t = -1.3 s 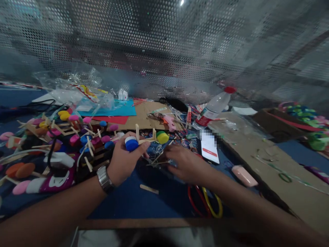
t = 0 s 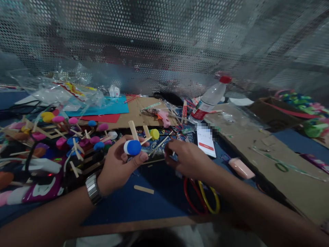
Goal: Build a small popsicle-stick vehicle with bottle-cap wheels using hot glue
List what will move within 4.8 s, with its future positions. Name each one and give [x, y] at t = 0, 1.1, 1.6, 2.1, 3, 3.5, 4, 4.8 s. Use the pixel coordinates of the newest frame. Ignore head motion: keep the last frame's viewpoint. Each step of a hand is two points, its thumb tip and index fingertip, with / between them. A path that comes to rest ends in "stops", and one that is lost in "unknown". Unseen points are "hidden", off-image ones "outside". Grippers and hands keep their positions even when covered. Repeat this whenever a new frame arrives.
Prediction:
popsicle-stick vehicle with bottle-cap wheels: [141, 141] [160, 179] stops
red and yellow scissors: [199, 189] [199, 189] [199, 189] [199, 189] [199, 189] [199, 189] [194, 177] [222, 179]
thin wooden stick: [153, 162] [153, 162] [153, 162] [156, 155] [149, 151] [149, 142] [147, 136] [137, 129]
left hand: [149, 151]/[143, 143] [162, 185]/[159, 180] [159, 184]/[156, 179] [161, 195]/[158, 179] [146, 146]/[147, 150] [149, 144]/[139, 149] [147, 139]/[143, 141] [140, 135]/[136, 139]
right hand: [169, 158]/[167, 158] [202, 139]/[196, 140] [164, 159]/[162, 161] [169, 157]/[169, 157] [163, 156]/[162, 156] [196, 190]/[192, 180] [203, 189]/[192, 176] [229, 184]/[210, 166]

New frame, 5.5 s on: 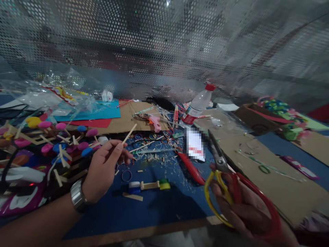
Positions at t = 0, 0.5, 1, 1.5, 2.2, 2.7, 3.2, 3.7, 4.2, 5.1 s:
red and yellow scissors: [229, 180] [180, 192] [171, 193] [165, 204] [169, 209] [169, 202] [176, 224] [176, 226] outside outside
thin wooden stick: [127, 137] [139, 146] [143, 156] [149, 167] [154, 173] [158, 173] [165, 181] [163, 182] [172, 197] [173, 204]
left hand: [126, 142]/[126, 147] [129, 153]/[131, 160] [131, 163]/[133, 169] [136, 174]/[140, 181] [140, 180]/[150, 187] [143, 181]/[149, 184] [141, 192]/[159, 193] [148, 189]/[142, 209] [157, 205]/[141, 233] [160, 209]/[147, 235]
right hand: [225, 201]/[205, 181] [203, 224]/[173, 180] [179, 214]/[161, 177] [155, 225]/[149, 193] [158, 234]/[148, 200] [151, 210]/[147, 185] [155, 243]/[147, 202] [157, 243]/[147, 203] outside/[150, 212] outside/[153, 213]

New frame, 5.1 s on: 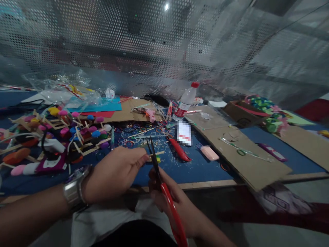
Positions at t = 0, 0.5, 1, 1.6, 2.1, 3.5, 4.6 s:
red and yellow scissors: [161, 184] [161, 179] [161, 181] [167, 182] [184, 167] [177, 158] [177, 158]
thin wooden stick: [155, 154] [155, 151] [155, 153] [158, 154] [149, 140] [156, 150] [140, 139]
left hand: [146, 155]/[138, 170] [148, 148]/[142, 167] [145, 155]/[137, 170] [149, 148]/[142, 165] [142, 142]/[138, 156] [149, 151]/[145, 164] [138, 140]/[143, 139]
right hand: [145, 193]/[144, 170] [147, 192]/[146, 179] [149, 194]/[146, 181] [153, 197]/[151, 179] [184, 174]/[180, 164] [159, 143]/[169, 162] [155, 140]/[153, 140]

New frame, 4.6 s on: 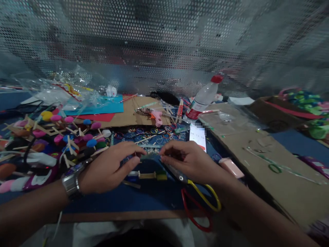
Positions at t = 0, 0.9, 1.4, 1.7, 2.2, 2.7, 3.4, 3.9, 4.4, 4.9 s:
red and yellow scissors: [193, 190] [188, 186] [198, 192] [217, 189] [172, 192] [171, 194] [172, 194] [171, 194] [170, 192] [194, 190]
thin wooden stick: [141, 155] [146, 152] [149, 154] [152, 157] [151, 162] [151, 162] [152, 161] [152, 161] [153, 162] [140, 142]
left hand: [139, 158]/[145, 154] [146, 153]/[149, 156] [148, 156]/[152, 154] [147, 159]/[149, 160] [148, 163]/[148, 168] [147, 164]/[148, 169] [149, 164]/[151, 166] [147, 164]/[149, 167] [149, 165]/[151, 167] [135, 142]/[141, 139]
right hand: [160, 157]/[158, 156] [191, 192]/[184, 180] [210, 210]/[197, 183] [221, 209]/[203, 178] [179, 246]/[165, 185] [175, 243]/[166, 184] [175, 208]/[167, 178] [171, 212]/[166, 182] [169, 207]/[166, 179] [198, 197]/[191, 183]

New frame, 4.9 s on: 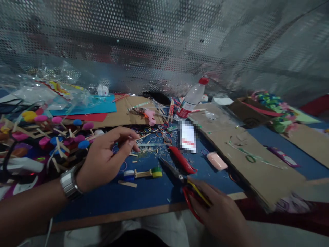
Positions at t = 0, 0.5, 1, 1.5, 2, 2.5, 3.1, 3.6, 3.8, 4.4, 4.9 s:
popsicle-stick vehicle with bottle-cap wheels: [143, 174] [143, 174] [143, 174] [143, 174] [143, 174] [142, 173] [139, 165] [129, 159] stops
pink hot glue gun: [149, 115] [149, 115] [149, 115] [147, 112] [148, 93] [172, 125] [158, 148] [160, 151] [161, 156] [156, 158] [155, 158]
thin wooden stick: [137, 141] [139, 145] [134, 147] hidden hidden hidden hidden hidden hidden hidden hidden
left hand: [132, 142]/[138, 138] [135, 146]/[140, 144] [132, 155]/[135, 148] [136, 190]/[139, 159] [135, 180]/[137, 163] [136, 180]/[136, 167] [133, 167]/[134, 161] [130, 160]/[129, 153] stops
right hand: [191, 191]/[185, 178] [190, 168]/[182, 163] [157, 118]/[158, 124] [147, 116]/[150, 114] [147, 109]/[155, 104] [159, 133]/[158, 136] [158, 157]/[162, 154] [160, 159]/[164, 156] [161, 160]/[166, 160] stops

